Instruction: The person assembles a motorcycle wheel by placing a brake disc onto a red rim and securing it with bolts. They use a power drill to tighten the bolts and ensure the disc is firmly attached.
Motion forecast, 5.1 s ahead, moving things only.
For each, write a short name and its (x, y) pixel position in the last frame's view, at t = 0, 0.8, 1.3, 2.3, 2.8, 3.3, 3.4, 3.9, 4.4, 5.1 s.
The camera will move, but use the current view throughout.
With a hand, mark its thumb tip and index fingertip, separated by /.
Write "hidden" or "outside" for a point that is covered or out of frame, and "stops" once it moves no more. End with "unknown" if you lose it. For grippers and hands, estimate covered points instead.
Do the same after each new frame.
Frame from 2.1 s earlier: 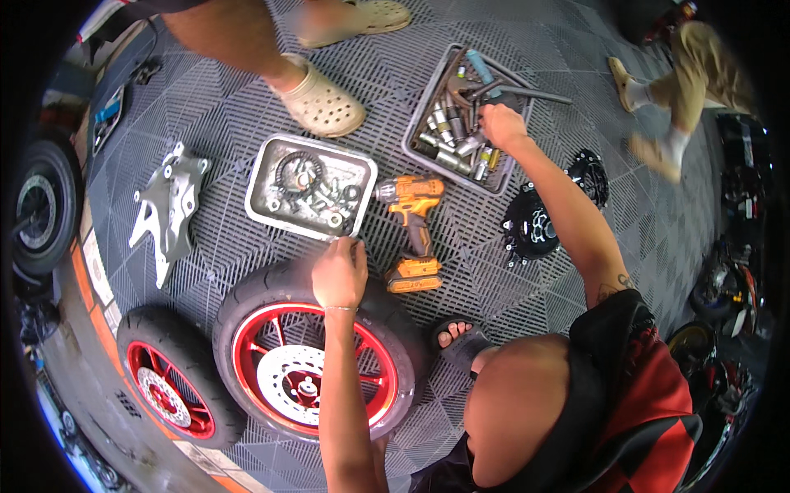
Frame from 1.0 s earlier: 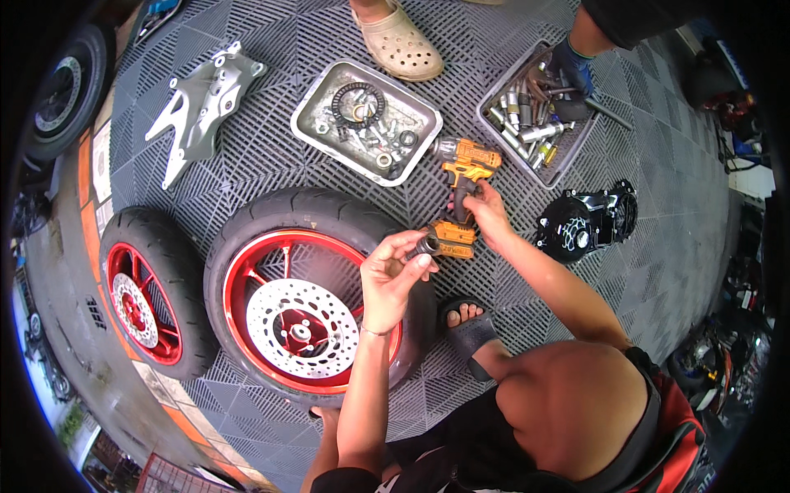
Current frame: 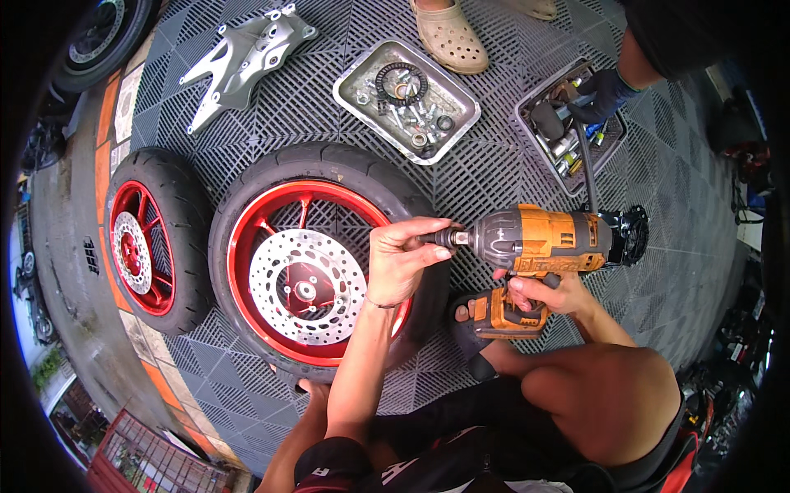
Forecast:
orange cordless impact wrench: (533, 265) (471, 275) (381, 308) (347, 311) (342, 305) (365, 298) (365, 309) (368, 304) (362, 309) (318, 259)
dark socket bit: (441, 238) (382, 266) (363, 291) (344, 306) (340, 306) (361, 296) (361, 296) (362, 295) (356, 296) hidden
left hand: (448, 256)/(444, 220) (391, 274)/(390, 247) (351, 304)/(362, 281) (330, 361)/(326, 347) (330, 365)/(323, 341) (267, 317)/(240, 333) (270, 315)/(241, 330) (271, 315)/(242, 329) (277, 325)/(232, 331) (294, 300)/(256, 236)
right hand: (511, 284)/(502, 275) (482, 296)/(470, 287) (447, 312)/(433, 291) (385, 316)/(374, 294) (381, 310)/(371, 289) (381, 298)/(368, 285) (378, 298)/(364, 284) (380, 297)/(369, 281) (378, 289)/(371, 277) (411, 245)/(397, 219)

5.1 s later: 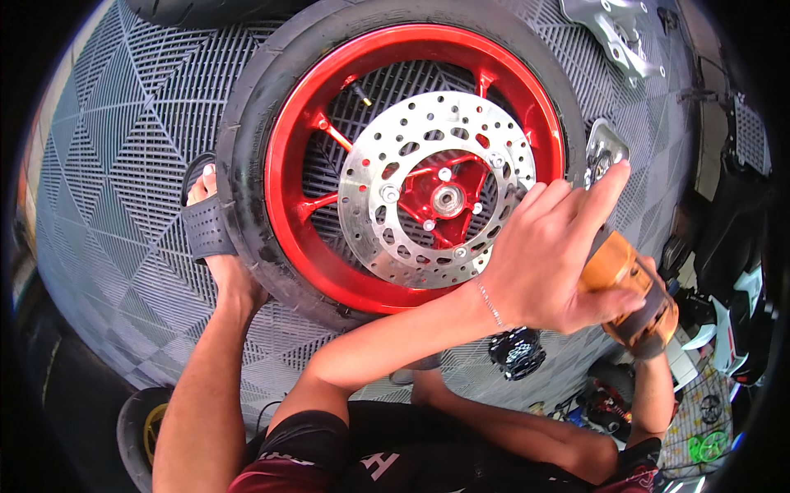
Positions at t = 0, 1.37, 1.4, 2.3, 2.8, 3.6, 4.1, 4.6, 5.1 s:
orange cordless impact wrench: (627, 290) (614, 208) (613, 206) (593, 186) (576, 175) (663, 206) (447, 154) (382, 176) (512, 86)
dark socket bit: hidden (521, 172) (522, 170) (508, 163) (492, 166) hidden hidden hidden hidden
left hand: (633, 321)/(610, 168) (722, 305)/(737, 210) (721, 303)/(736, 209) (703, 265)/(721, 206) (691, 256)/(713, 222) (654, 231)/(575, 52) (271, 110)/(413, 40) (191, 200)/(277, 65) (261, 386)/(259, 120)
right hand: (586, 307)/(590, 278) (688, 175)/(691, 182) (688, 177)/(690, 183) (656, 160)/(664, 159) (640, 187)/(638, 160) (655, 208)/(653, 174) (523, 225)/(488, 165) (522, 230)/(473, 161) (529, 256)/(488, 193)

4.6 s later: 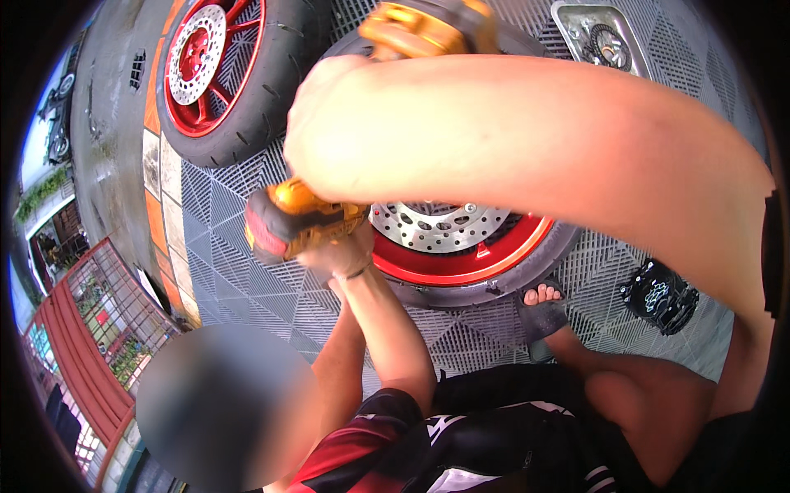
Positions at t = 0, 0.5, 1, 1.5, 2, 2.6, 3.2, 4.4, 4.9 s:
orange cordless impact wrench: (327, 197) (326, 117) (342, 111) (322, 134) (331, 110) hidden (195, 15) (162, 34) (175, 29)
left hand: (260, 245)/(277, 173) (266, 292)/(266, 207) (270, 279)/(260, 201) (263, 259)/(293, 186) (275, 246)/(304, 178) unknown
right hand: (407, 176)/(353, 161) (405, 191)/(353, 176) (397, 196)/(351, 182) (346, 201)/(319, 192) (347, 156)/(327, 149) unknown

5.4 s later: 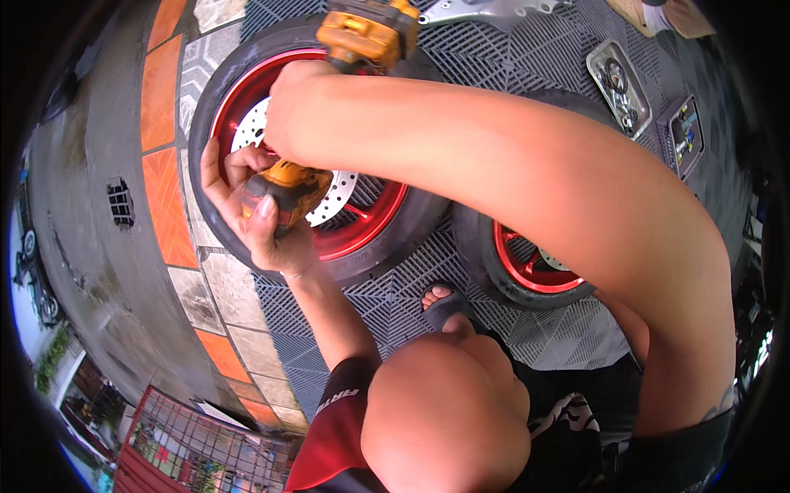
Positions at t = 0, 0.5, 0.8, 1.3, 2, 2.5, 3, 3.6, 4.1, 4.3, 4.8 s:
orange cordless impact wrench: (311, 142) (341, 106) (337, 124) (292, 59) (231, 98) (252, 89) (248, 92) (255, 78) (248, 153) (260, 151) (243, 177)
left hand: (272, 200)/(217, 138) (271, 191)/(271, 153) (263, 201)/(260, 160) (192, 83)/(247, 41) (144, 164)/(161, 99) (191, 111)/(170, 85) (189, 118)/(172, 92) (190, 128)/(219, 80) (175, 186)/(216, 141) (188, 180)/(229, 141) (194, 221)/(205, 175)
right hand: (337, 146)/(323, 135) (336, 136)/(325, 126) (342, 161)/(327, 144) (302, 94)/(301, 71) (279, 88)/(272, 74) (292, 94)/(289, 77) (292, 93)/(280, 70) (301, 77)/(279, 59) (272, 173)/(276, 135) (282, 169)/(283, 135) (273, 178)/(262, 161)

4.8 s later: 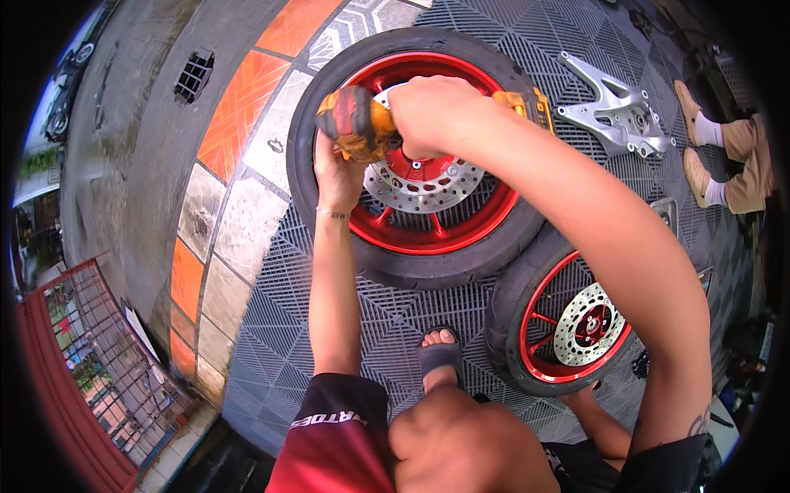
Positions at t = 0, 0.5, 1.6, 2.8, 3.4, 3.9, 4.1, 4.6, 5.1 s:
orange cordless impact wrench: (389, 121) (405, 118) (390, 124) (634, 247) (718, 322) (692, 335) (680, 327) (657, 326) (631, 352)
left hand: (310, 120)/(347, 94) (349, 104)/(295, 69) (327, 120)/(295, 86) (595, 295)/(626, 193) (720, 341)/(743, 306) (690, 328)/(709, 280) (667, 316)/(673, 273) (652, 319)/(655, 307) (643, 343)/(646, 340)
right hand: (421, 140)/(414, 122) (430, 135)/(404, 109) (427, 136)/(413, 122) (627, 305)/(619, 250) (685, 330)/(684, 316) (691, 322)/(686, 321) (676, 327)/(672, 333) (650, 334)/(654, 325) (626, 344)/(639, 327)

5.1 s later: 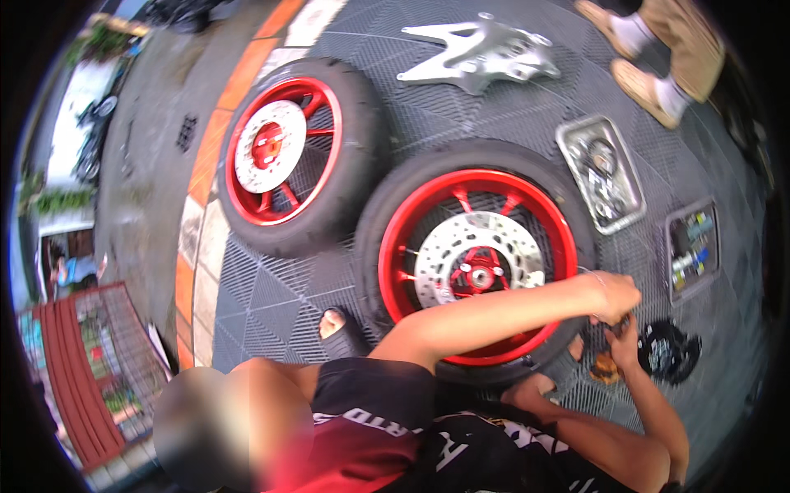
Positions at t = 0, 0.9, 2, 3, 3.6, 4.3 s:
orange cordless impact wrench: (611, 343) (630, 333) (588, 329) stops
black slotted sensor ring: (600, 158) (600, 158) (620, 171) (470, 281) (468, 276) (475, 275)
left hand: (607, 318)/(615, 314) (627, 305)/(655, 255) (406, 172)/(412, 152) (455, 282)/(469, 251) (456, 268)/(456, 244) (460, 282)/(464, 253)
right hand: (612, 336)/(628, 312) (657, 280)/(649, 279) (618, 173)/(619, 159) (517, 298)/(507, 283) (513, 268)/(507, 252) (506, 306)/(502, 289)

